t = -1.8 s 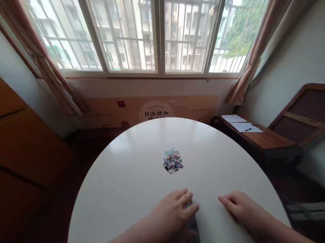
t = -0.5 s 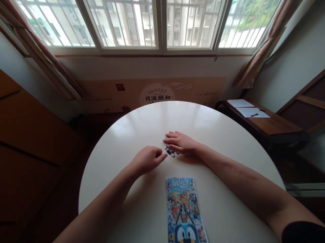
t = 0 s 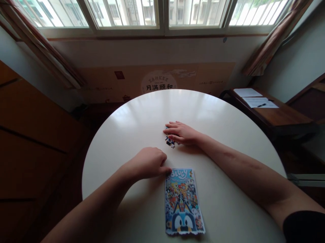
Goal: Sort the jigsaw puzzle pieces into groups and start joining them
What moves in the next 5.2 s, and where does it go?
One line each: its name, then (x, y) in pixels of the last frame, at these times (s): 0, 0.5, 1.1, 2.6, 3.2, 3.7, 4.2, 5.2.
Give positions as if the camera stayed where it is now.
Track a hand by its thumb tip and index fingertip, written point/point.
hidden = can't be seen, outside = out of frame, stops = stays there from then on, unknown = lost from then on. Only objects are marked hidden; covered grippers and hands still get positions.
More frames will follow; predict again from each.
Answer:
Bluey picture card: (183, 201) (186, 219) (187, 216) (185, 198) stops
pile of jigsaw pieces: (171, 139) (173, 137) (172, 151) (180, 152) (183, 153) stops
light blue jigsaw piece: hidden hidden hidden hidden (172, 145) (167, 143) (163, 148) (163, 148)
left hand: (169, 171)/(159, 170) (172, 191)/(160, 185) (176, 197)/(166, 189) (175, 162)/(170, 139) (163, 146)/(174, 145) (160, 142)/(168, 142) (165, 144)/(171, 144) (160, 123)/(159, 124)
right hand: (168, 138)/(163, 132) (170, 129)/(165, 124) (171, 149)/(163, 142) (180, 147)/(177, 135) (186, 138)/(181, 132) (186, 136)/(181, 133) (188, 134)/(182, 132) (189, 133)/(185, 132)

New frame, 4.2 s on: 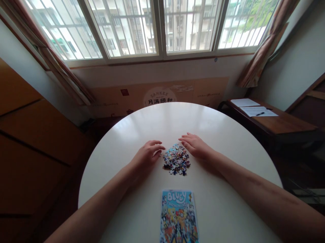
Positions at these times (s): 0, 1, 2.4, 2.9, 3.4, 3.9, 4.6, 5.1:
light blue jigsaw piece: (160, 155) (160, 155) (160, 155) (160, 155) (160, 155) (160, 153) (165, 145) (167, 138)
left hand: (160, 152)/(166, 152) (157, 132)/(156, 134) (157, 131)/(160, 128) (159, 132)/(161, 130) (158, 138)/(152, 141) (157, 157)/(151, 154) (164, 146)/(155, 147) (164, 139)/(166, 139)

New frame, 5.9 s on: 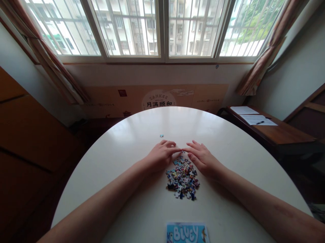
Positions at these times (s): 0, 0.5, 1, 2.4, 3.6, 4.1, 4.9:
light blue jigsaw piece: (176, 163) (176, 162) (158, 149) (144, 136) stops
light blue jigsaw piece: hidden hidden (180, 158) (180, 158) (162, 146) (157, 136) (158, 136)
left hand: (175, 153)/(183, 150) (170, 161)/(176, 163) (159, 148)/(156, 150) (143, 136)/(147, 134) (161, 145)/(162, 150) (154, 138)/(159, 136) (154, 138)/(157, 138)
right hand: (188, 155)/(181, 149) (192, 150)/(189, 155) (192, 150)/(189, 155) stops

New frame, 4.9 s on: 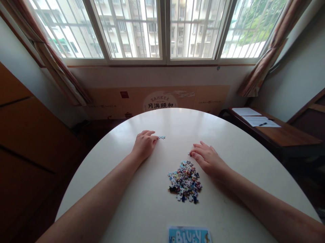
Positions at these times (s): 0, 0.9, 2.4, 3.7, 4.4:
light blue jigsaw piece: hidden (182, 160) (153, 137) stops
left hand: (156, 139)/(158, 139) (171, 156)/(182, 163) (148, 138)/(151, 138) (147, 136)/(148, 134) (150, 137)/(152, 137)

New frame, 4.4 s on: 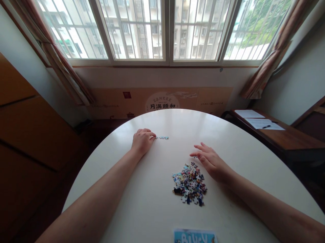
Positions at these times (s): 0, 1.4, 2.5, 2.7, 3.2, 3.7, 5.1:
light blue jigsaw piece: (156, 138) hidden (155, 138) (155, 138) (155, 138) (156, 141) (158, 145)
light blue jigsaw piece: hidden (168, 140) (149, 143) stops
left hand: (153, 137)/(155, 137) (167, 142)/(171, 143) (145, 141)/(150, 143) (143, 137)/(148, 135) (149, 138)/(153, 136) (155, 141)/(156, 140) (141, 138)/(147, 138)
right hand: (197, 155)/(190, 157) (193, 162)/(185, 161) (198, 154)/(190, 156) (198, 154)/(190, 155) (197, 155)/(190, 156) stops

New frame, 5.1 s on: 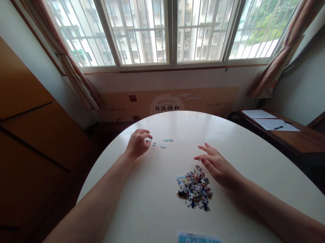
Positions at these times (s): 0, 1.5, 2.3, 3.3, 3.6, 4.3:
light blue jigsaw piece: (163, 146) (163, 146) (163, 146) (162, 148) (154, 142) (157, 141)
light blue jigsaw piece: (154, 144) (161, 141) stops
left hand: (147, 140)/(152, 140) (154, 142)/(161, 140) (154, 150)/(161, 153) (159, 149)/(162, 152) (153, 143)/(156, 145) (155, 140)/(158, 142)

